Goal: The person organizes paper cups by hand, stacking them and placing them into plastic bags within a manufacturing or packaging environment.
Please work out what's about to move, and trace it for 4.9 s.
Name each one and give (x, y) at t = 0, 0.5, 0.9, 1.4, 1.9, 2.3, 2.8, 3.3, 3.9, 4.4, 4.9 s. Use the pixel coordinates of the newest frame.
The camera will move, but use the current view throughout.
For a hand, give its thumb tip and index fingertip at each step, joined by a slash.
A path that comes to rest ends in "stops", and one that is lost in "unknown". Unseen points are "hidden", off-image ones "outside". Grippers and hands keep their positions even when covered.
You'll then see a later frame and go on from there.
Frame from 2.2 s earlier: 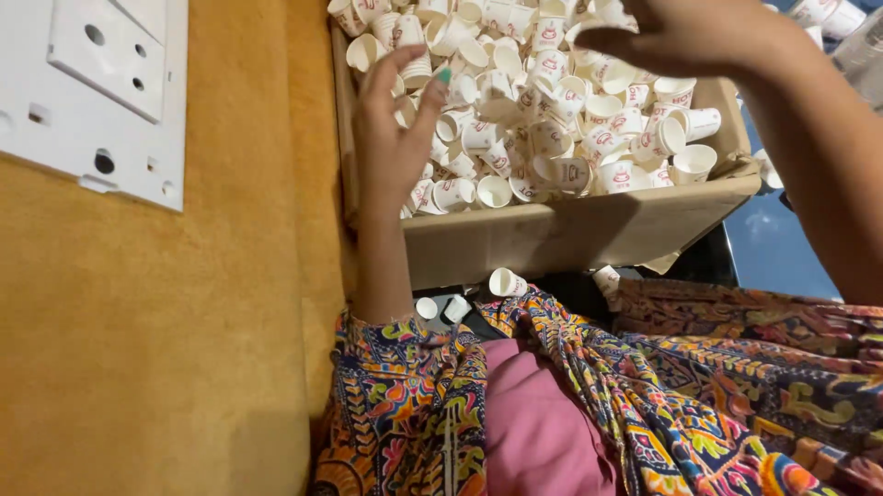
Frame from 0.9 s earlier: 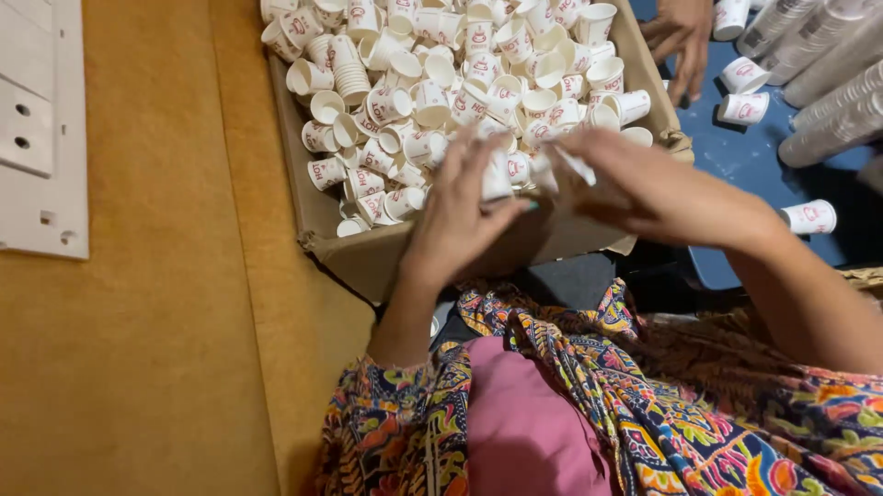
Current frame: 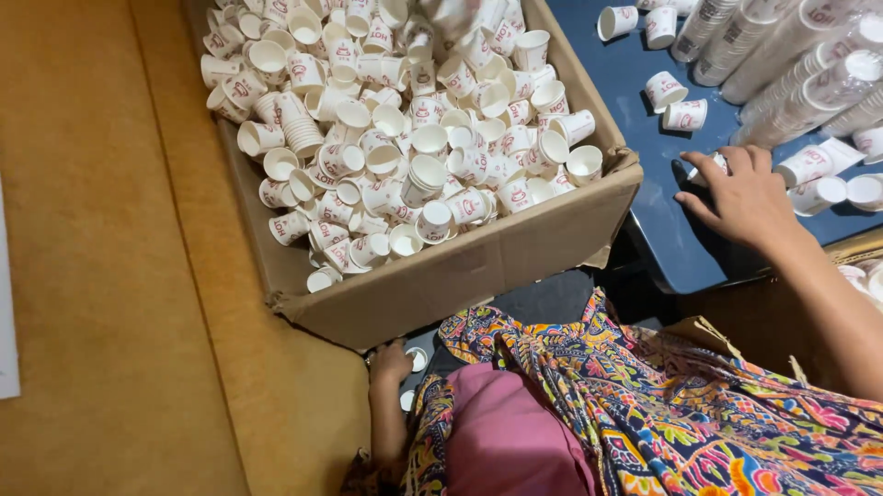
white paper cup with red print: (706, 169) (721, 180) (734, 180) hidden hidden hidden hidden hidden hidden hidden hidden
pair of white paper cups: (411, 360) (408, 363) (400, 324) (369, 108) hidden hidden hidden hidden hidden hidden hidden
pair of printed paper cups: (675, 103) (675, 103) (675, 103) (675, 103) (675, 103) (708, 104) (727, 130) (574, 16) hidden hidden hidden
small bunch of paper cups: (835, 176) (835, 176) (835, 176) (835, 176) (835, 176) outside outside (815, 91) hidden hidden hidden
left hand: (414, 354)/(404, 337) (400, 353)/(401, 346) (406, 335)/(407, 308) (377, 133)/(300, 60) (711, 171)/(729, 91) (723, 159)/(745, 76) (715, 157)/(734, 123) (576, 60)/outside (601, 76)/outside outside outside
right hand: (680, 201)/(687, 156) (721, 204)/(715, 168) (748, 201)/(743, 169) (620, 89)/outside (872, 240)/outside (849, 239)/(862, 138) (839, 211)/(838, 151) (757, 158)/(732, 69) (836, 102)/outside outside outside

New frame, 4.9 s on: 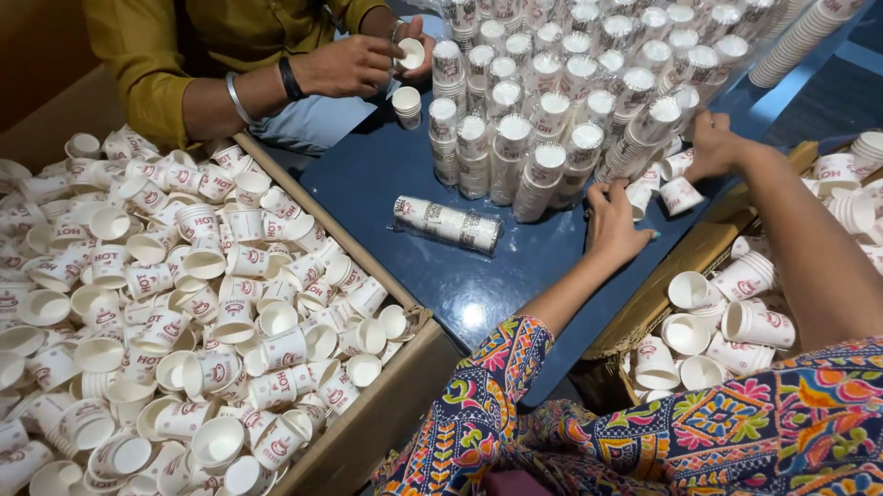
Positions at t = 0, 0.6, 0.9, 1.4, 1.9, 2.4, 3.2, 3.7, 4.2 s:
bunch of paper cups: (662, 182) (666, 185) (666, 185) (662, 193) (662, 198) (664, 220) (656, 201) (507, 159) hidden
left hand: (655, 235)/(622, 179) (677, 261)/(629, 183) (677, 257)/(634, 166) (665, 252)/(638, 162) (657, 258)/(630, 148) (656, 271)/(650, 159) (651, 258)/(633, 153) (512, 205)/(492, 105) (39, 324)/outside
right hand: (679, 186)/(705, 111) (663, 219)/(682, 132) (656, 221)/(670, 151) (657, 242)/(665, 146) (674, 252)/(666, 148) (669, 264)/(676, 162) (661, 212)/(654, 159) unknown

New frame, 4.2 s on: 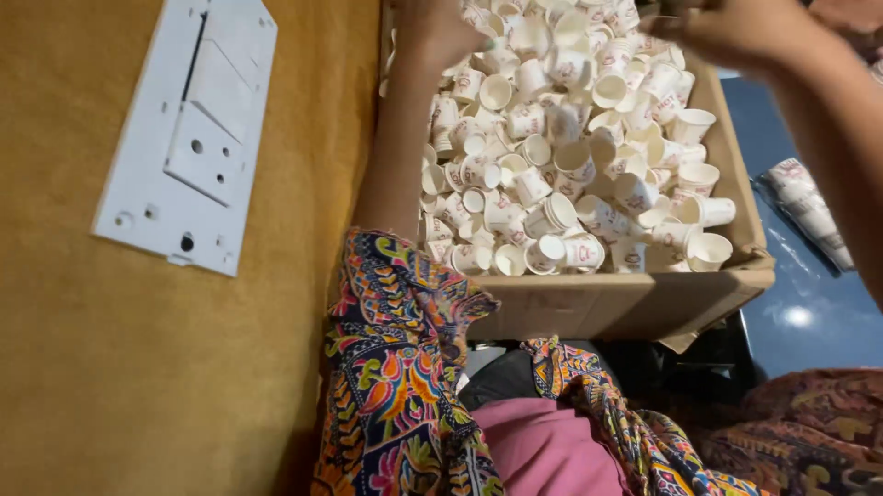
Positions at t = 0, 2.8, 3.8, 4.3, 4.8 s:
clear printed plastic bags: hidden hidden (357, 79) (354, 33) (389, 53)
right hand: (643, 25)/outside (603, 96)/(598, 84) (458, 118)/(435, 90) (458, 73)/(443, 38) (540, 45)/(533, 24)

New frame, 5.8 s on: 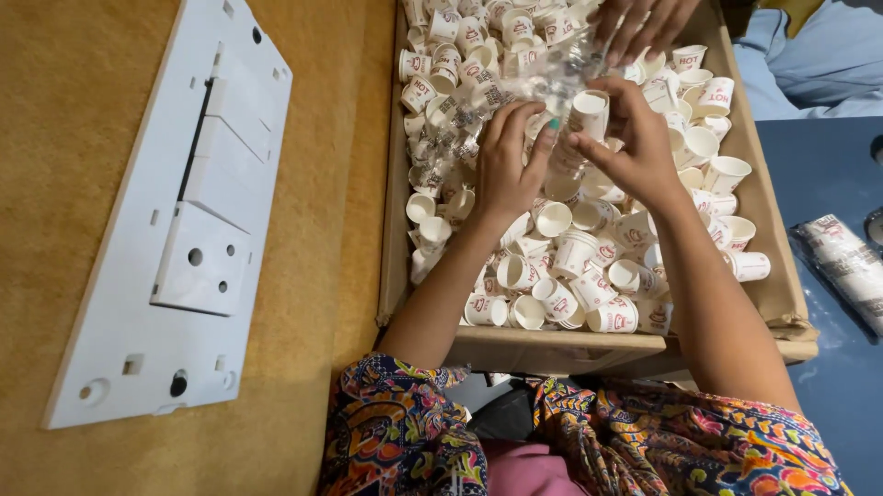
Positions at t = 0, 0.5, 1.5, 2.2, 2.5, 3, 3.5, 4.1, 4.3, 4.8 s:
clear printed plastic bags: (490, 107) (503, 84) stops
stack of nested paper cups: (588, 118) (632, 93) (590, 134) (571, 143) (559, 141) (561, 137) (577, 137) (556, 134) (576, 145) (573, 135)
short stack of paper cups: hidden hidden hidden (599, 112) (621, 104) hidden hidden hidden hidden hidden
left hand: (552, 129)/(540, 105) (526, 137)/(526, 107) (548, 118)/(578, 113) (544, 124)/(555, 129) (539, 123)/(551, 124) (544, 128)/(548, 122) (563, 130)/(557, 127) (553, 117)/(544, 110) (579, 133)/(568, 127) (578, 121)/(563, 107)
right hand: (571, 136)/(594, 85) (611, 112)/(644, 60) (572, 140)/(621, 117) (592, 151)/(602, 132) (646, 90)/(649, 93) (586, 182)/(600, 161) (622, 110)/(621, 109) (588, 172)/(590, 162) (618, 120)/(630, 128) (611, 139)/(627, 125)

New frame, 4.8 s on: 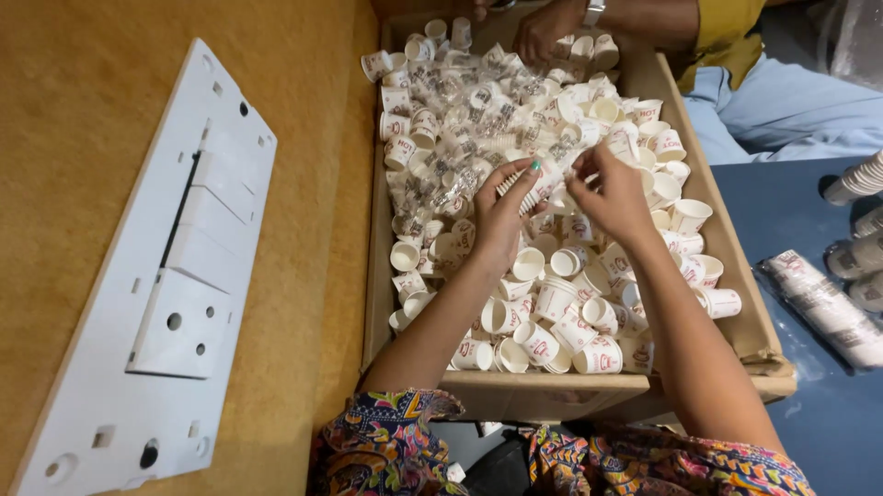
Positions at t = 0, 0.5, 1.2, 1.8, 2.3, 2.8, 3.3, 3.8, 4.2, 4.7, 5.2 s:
stack of nested paper cups: (533, 183) (540, 197) (536, 188) (533, 193) (534, 192) (557, 200) (553, 185) (554, 202) (548, 197) (561, 214) (551, 198)
short stack of paper cups: hidden hidden hidden (600, 163) (614, 145) (577, 157) hidden hidden hidden hidden hidden
left hand: (534, 171)/(522, 159) (531, 183)/(533, 178) (517, 171)/(528, 168) (530, 181)/(522, 177) (528, 177)/(524, 176) (546, 186)/(563, 202) (541, 176)/(560, 186) (550, 191)/(564, 204) (546, 175)/(554, 182) (568, 194)/(573, 195) (551, 180)/(555, 182)
right hand: (569, 184)/(582, 171) (595, 153)/(605, 159) (572, 170)/(578, 165) (591, 156)/(602, 147) (609, 144)/(621, 127) (574, 164)/(571, 141) (583, 184)/(599, 180) (584, 156)/(595, 155) (579, 162)/(582, 148) (586, 166)/(596, 160) (590, 183)/(608, 179)

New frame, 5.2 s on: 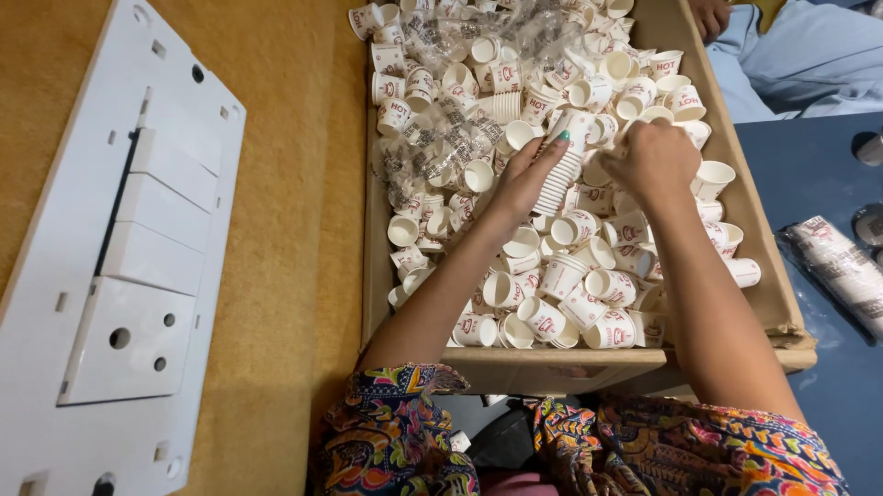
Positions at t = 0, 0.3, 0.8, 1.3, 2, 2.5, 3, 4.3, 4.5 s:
stack of nested paper cups: (563, 163) (572, 177) (562, 164) (574, 184) (576, 175) (567, 174) (568, 159) (572, 163) (570, 170)
left hand: (564, 142)/(567, 144) (575, 158)/(579, 158) (557, 142)/(565, 139) (576, 163)/(581, 156) (564, 159)/(561, 141) (565, 158)/(568, 143) (560, 146)/(566, 130) (563, 152)/(562, 131) (560, 158)/(557, 134)
right hand: (605, 146)/(625, 141) (605, 134)/(619, 132) (629, 121)/(626, 110) (617, 129)/(628, 128) (633, 185)/(636, 168) (619, 127)/(616, 115) (599, 147)/(625, 140) (609, 182)/(615, 142) (605, 174)/(613, 134)

